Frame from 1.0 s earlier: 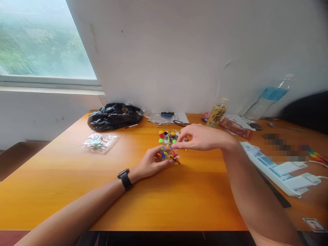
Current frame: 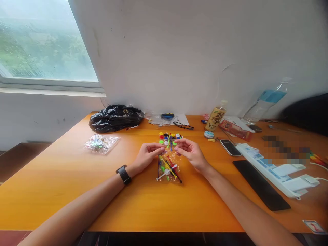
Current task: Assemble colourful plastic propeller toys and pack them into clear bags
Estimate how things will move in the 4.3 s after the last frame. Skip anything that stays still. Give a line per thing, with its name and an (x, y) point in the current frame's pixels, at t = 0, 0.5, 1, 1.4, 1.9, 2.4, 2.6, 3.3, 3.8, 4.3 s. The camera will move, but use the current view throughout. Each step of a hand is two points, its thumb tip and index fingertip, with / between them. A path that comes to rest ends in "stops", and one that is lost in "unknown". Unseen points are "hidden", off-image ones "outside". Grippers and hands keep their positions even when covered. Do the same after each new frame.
right hand: (175, 149)/(174, 142) (175, 148)/(174, 145) (178, 147)/(175, 147) (178, 147)/(174, 147) (171, 151)/(172, 148) (173, 149)/(172, 149) (172, 152)/(171, 150) (177, 148)/(174, 148) (174, 150)/(172, 147) (172, 151)/(170, 147)

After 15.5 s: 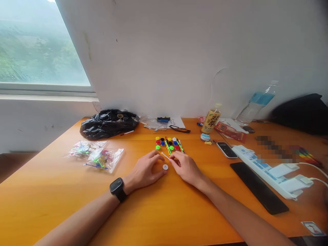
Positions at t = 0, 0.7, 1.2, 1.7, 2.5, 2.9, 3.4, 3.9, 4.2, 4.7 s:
white propeller stick: (167, 157) (167, 188) (163, 167) stops
left hand: (166, 169)/(165, 162) (166, 170)/(168, 169) (160, 160)/(164, 161) (164, 166)/(164, 168) (163, 164)/(163, 167) (163, 165)/(162, 167) (164, 167)/(161, 171) (165, 168)/(164, 165) (156, 153)/(157, 153) (153, 153)/(159, 148)
right hand: (171, 159)/(170, 162) (170, 177)/(169, 178) (165, 167)/(166, 167) (165, 165)/(167, 165) (166, 164)/(168, 166) (165, 164)/(169, 165) (165, 164)/(169, 165) (167, 160)/(171, 162) (172, 151)/(173, 162) (174, 151)/(174, 155)

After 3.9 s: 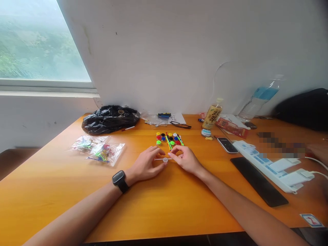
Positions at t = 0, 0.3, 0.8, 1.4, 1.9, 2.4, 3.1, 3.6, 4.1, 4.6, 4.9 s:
white plastic disc: (166, 160) (165, 159) (165, 159) (165, 159) (165, 159) (175, 163) (201, 155) (207, 157) stops
white propeller stick: (165, 159) (165, 159) (165, 159) (165, 159) (163, 161) (173, 163) (199, 155) (209, 157) stops
green plastic disc: (159, 142) (159, 142) (159, 142) hidden hidden hidden (159, 153) (167, 160) stops
left hand: (166, 161)/(164, 159) (157, 147)/(158, 147) (154, 147)/(160, 143) (157, 150)/(163, 142) (157, 150)/(163, 142) (159, 152)/(163, 147) (158, 156)/(163, 153) (164, 160)/(168, 159) (167, 162)/(170, 160) stops
right hand: (168, 154)/(171, 156) (173, 145)/(174, 156) (175, 145)/(175, 150) (167, 164)/(162, 155) (166, 170)/(161, 160) (177, 166)/(176, 166) (202, 159)/(202, 156) (174, 148)/(171, 144) (172, 148)/(167, 144) stops

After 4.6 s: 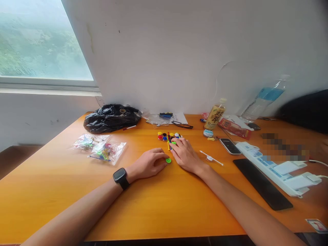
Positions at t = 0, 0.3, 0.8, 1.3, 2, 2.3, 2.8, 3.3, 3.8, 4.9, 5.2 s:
green propeller stick: (172, 147) (172, 148) (171, 151) (171, 154) (167, 155) (167, 156) stops
left hand: (167, 163)/(171, 160) (168, 163)/(171, 160) (167, 163)/(171, 160) (167, 162)/(169, 161) (164, 156)/(165, 156) (163, 157)/(164, 159) (163, 158)/(165, 161) (163, 160)/(164, 162) (163, 157)/(166, 159) (167, 160)/(168, 163) (166, 161)/(167, 164)
right hand: (173, 150)/(169, 147) (173, 150)/(168, 146) (173, 150)/(169, 151) (173, 151)/(171, 153) (170, 155)/(168, 154) (174, 153)/(172, 157) (173, 153)/(169, 156) (172, 154)/(164, 151) (172, 152)/(170, 156) (169, 155)/(170, 158) (169, 156)/(170, 158)

